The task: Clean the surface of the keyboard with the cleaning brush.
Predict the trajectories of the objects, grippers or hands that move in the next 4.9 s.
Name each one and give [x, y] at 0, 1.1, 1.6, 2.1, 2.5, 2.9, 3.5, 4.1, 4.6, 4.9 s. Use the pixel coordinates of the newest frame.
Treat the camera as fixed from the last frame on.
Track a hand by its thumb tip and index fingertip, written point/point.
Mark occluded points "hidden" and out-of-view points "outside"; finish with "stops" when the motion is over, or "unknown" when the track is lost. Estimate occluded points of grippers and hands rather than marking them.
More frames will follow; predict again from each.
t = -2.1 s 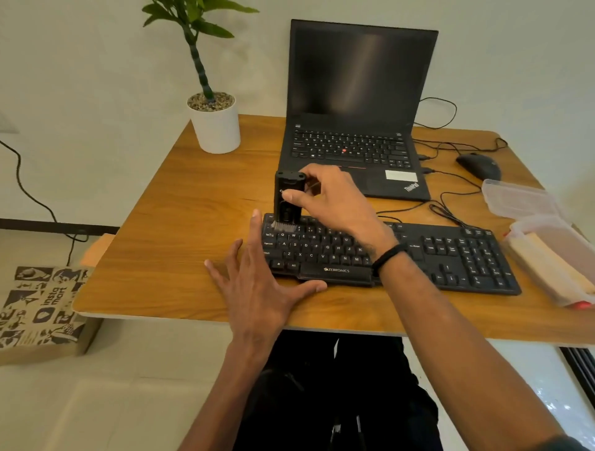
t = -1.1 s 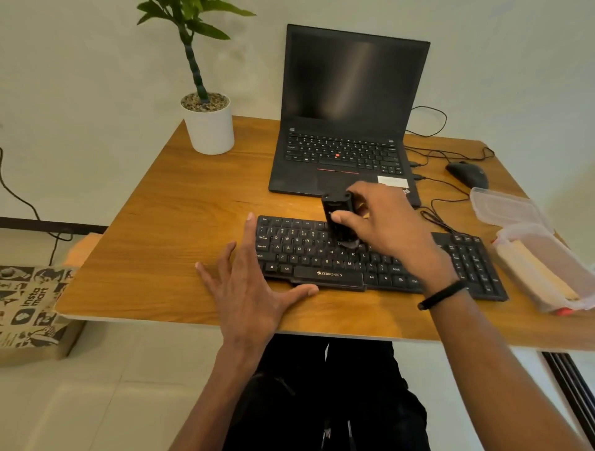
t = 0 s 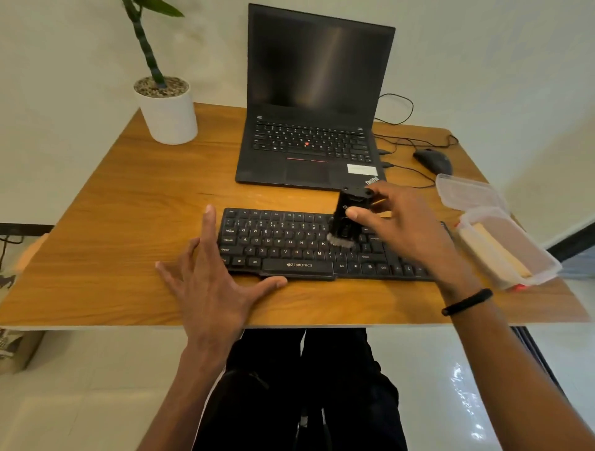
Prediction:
black cleaning brush: [349, 218] [230, 229] [317, 253] [396, 229] [361, 222] [356, 230] [350, 227] [346, 241] [348, 234] [355, 238]
left hand: [289, 279]/[202, 205] [272, 269]/[197, 206] [286, 280]/[200, 204] [322, 287]/[264, 210] [340, 285]/[294, 212] [340, 283]/[290, 212] [340, 283]/[288, 212] stops
right hand: [349, 209]/[356, 194] [221, 223]/[237, 214] [319, 253]/[332, 232] [393, 224]/[411, 216] [352, 209]/[371, 215] [346, 216]/[365, 219] [345, 210]/[362, 217] [336, 223]/[356, 228] [339, 219]/[357, 222] [347, 217]/[367, 224]

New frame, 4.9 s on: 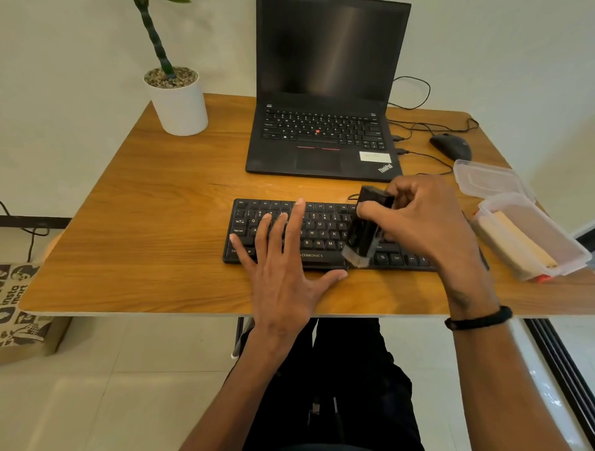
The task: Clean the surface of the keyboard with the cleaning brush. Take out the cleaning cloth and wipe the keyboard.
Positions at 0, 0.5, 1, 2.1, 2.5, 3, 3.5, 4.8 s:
black cleaning brush: [366, 226] [454, 220] [391, 239] [360, 236] [216, 227] [171, 229] [173, 233] [174, 236]
left hand: [350, 275]/[295, 200] [356, 277]/[305, 201] [368, 270]/[329, 205] [353, 232]/[325, 202] [200, 235]/[190, 218] [162, 227]/[152, 213] [157, 226]/[159, 218] [533, 207]/[522, 181]
right hand: [358, 205]/[379, 212] [453, 206]/[467, 214] [378, 242]/[400, 240] [374, 255]/[376, 242] [216, 245]/[230, 240] [169, 247]/[176, 254] [166, 246]/[174, 259] [538, 197]/[539, 187]

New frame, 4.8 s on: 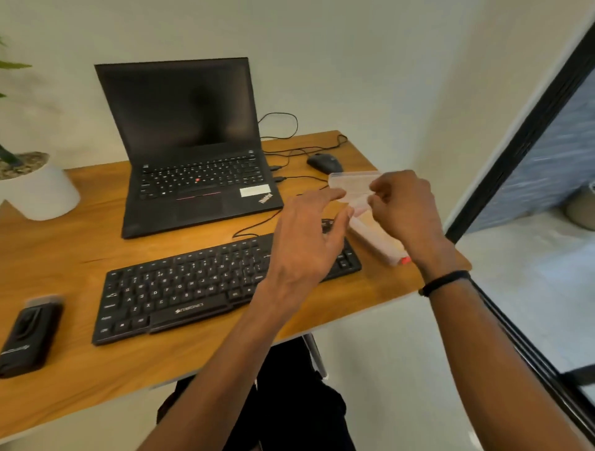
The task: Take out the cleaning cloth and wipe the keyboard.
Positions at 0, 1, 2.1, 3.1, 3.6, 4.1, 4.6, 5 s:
pale yellow cleaning cloth: [372, 226] [376, 216] [301, 289] [310, 227] [244, 243] [301, 229] [310, 227] [320, 277]
left hand: [350, 210]/[342, 190] [332, 220]/[325, 205] [286, 291]/[271, 272] [248, 306]/[216, 237] [246, 305]/[218, 237] [251, 306]/[216, 237] stops
right hand: [370, 196]/[371, 187] [393, 214]/[392, 209] [301, 283]/[305, 268] [301, 254]/[310, 219] [234, 276]/[242, 233] [312, 253]/[300, 227] [310, 253]/[308, 221] [326, 306]/[309, 262]

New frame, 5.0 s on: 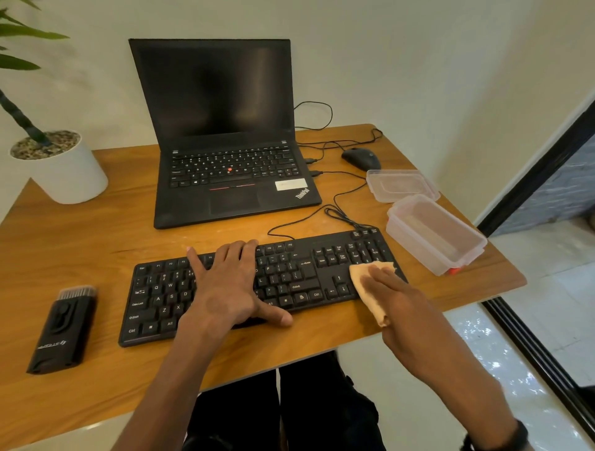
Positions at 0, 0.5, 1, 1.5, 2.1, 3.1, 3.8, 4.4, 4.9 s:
pale yellow cleaning cloth: [371, 286] [353, 237] [394, 299] [330, 242] [369, 290] [360, 297] [306, 245] [223, 245] [261, 242]
left hand: [294, 315]/[254, 236] [294, 320]/[256, 238] [295, 320]/[256, 238] [295, 319]/[256, 237] [294, 314]/[251, 236] [293, 313]/[250, 236] [205, 343]/[110, 267] [202, 344]/[103, 268] [204, 340]/[94, 269]
right hand: [376, 318]/[357, 268] [366, 256]/[347, 223] [398, 329]/[385, 304] [337, 255]/[327, 225] [383, 305]/[364, 265] [379, 349]/[355, 312] [281, 273]/[306, 236] [221, 237]/[226, 233] [242, 266]/[254, 241]

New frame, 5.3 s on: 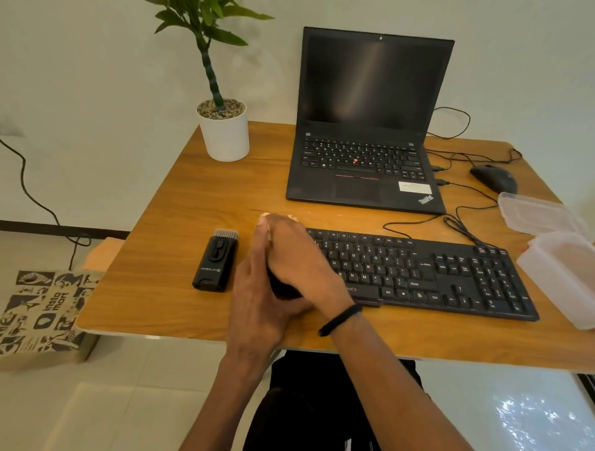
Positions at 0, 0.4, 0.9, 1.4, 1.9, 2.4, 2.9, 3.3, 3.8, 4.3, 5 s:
pale yellow cleaning cloth: [275, 219] [399, 226] [323, 240] [315, 201] [282, 254] [340, 204] [311, 266] [346, 243] [336, 261] [375, 237] [360, 305]
left hand: [322, 298]/[261, 220] [329, 305]/[259, 216] [322, 289]/[256, 218] [323, 305]/[248, 222] [288, 279]/[242, 228] [322, 302]/[247, 225] [312, 299]/[250, 226] [328, 302]/[257, 224] [329, 298]/[269, 226] [334, 303]/[270, 226] [330, 299]/[268, 229]
right hand: [264, 234]/[265, 232] [396, 235]/[396, 223] [303, 259]/[317, 238] [314, 214]/[313, 190] [277, 287]/[267, 244] [332, 214]/[327, 196] [305, 298]/[297, 251] [356, 232]/[345, 220] [322, 295]/[324, 243] [382, 232]/[372, 209] [362, 335]/[339, 293]

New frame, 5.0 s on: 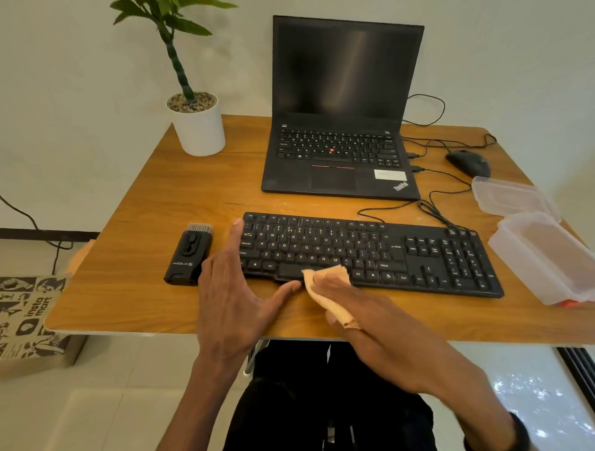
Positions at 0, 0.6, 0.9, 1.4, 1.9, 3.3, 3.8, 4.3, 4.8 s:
pale yellow cleaning cloth: [328, 291] [370, 234] [372, 287] [515, 265] [414, 278] [284, 253] [395, 265] [544, 253] outside
left hand: [301, 286]/[236, 219] [301, 290]/[238, 220] [301, 290]/[239, 221] [299, 288]/[240, 221] [299, 291]/[236, 221] [245, 271]/[194, 223] [367, 250]/[352, 230] [506, 233]/[521, 217] [559, 219]/[565, 212]
right hand: [330, 320]/[308, 280] [365, 264]/[361, 221] [366, 325]/[361, 269] [507, 265]/[499, 241] [374, 307]/[417, 270] [300, 244]/[288, 231] [407, 257]/[393, 244] [576, 261]/[568, 254] outside

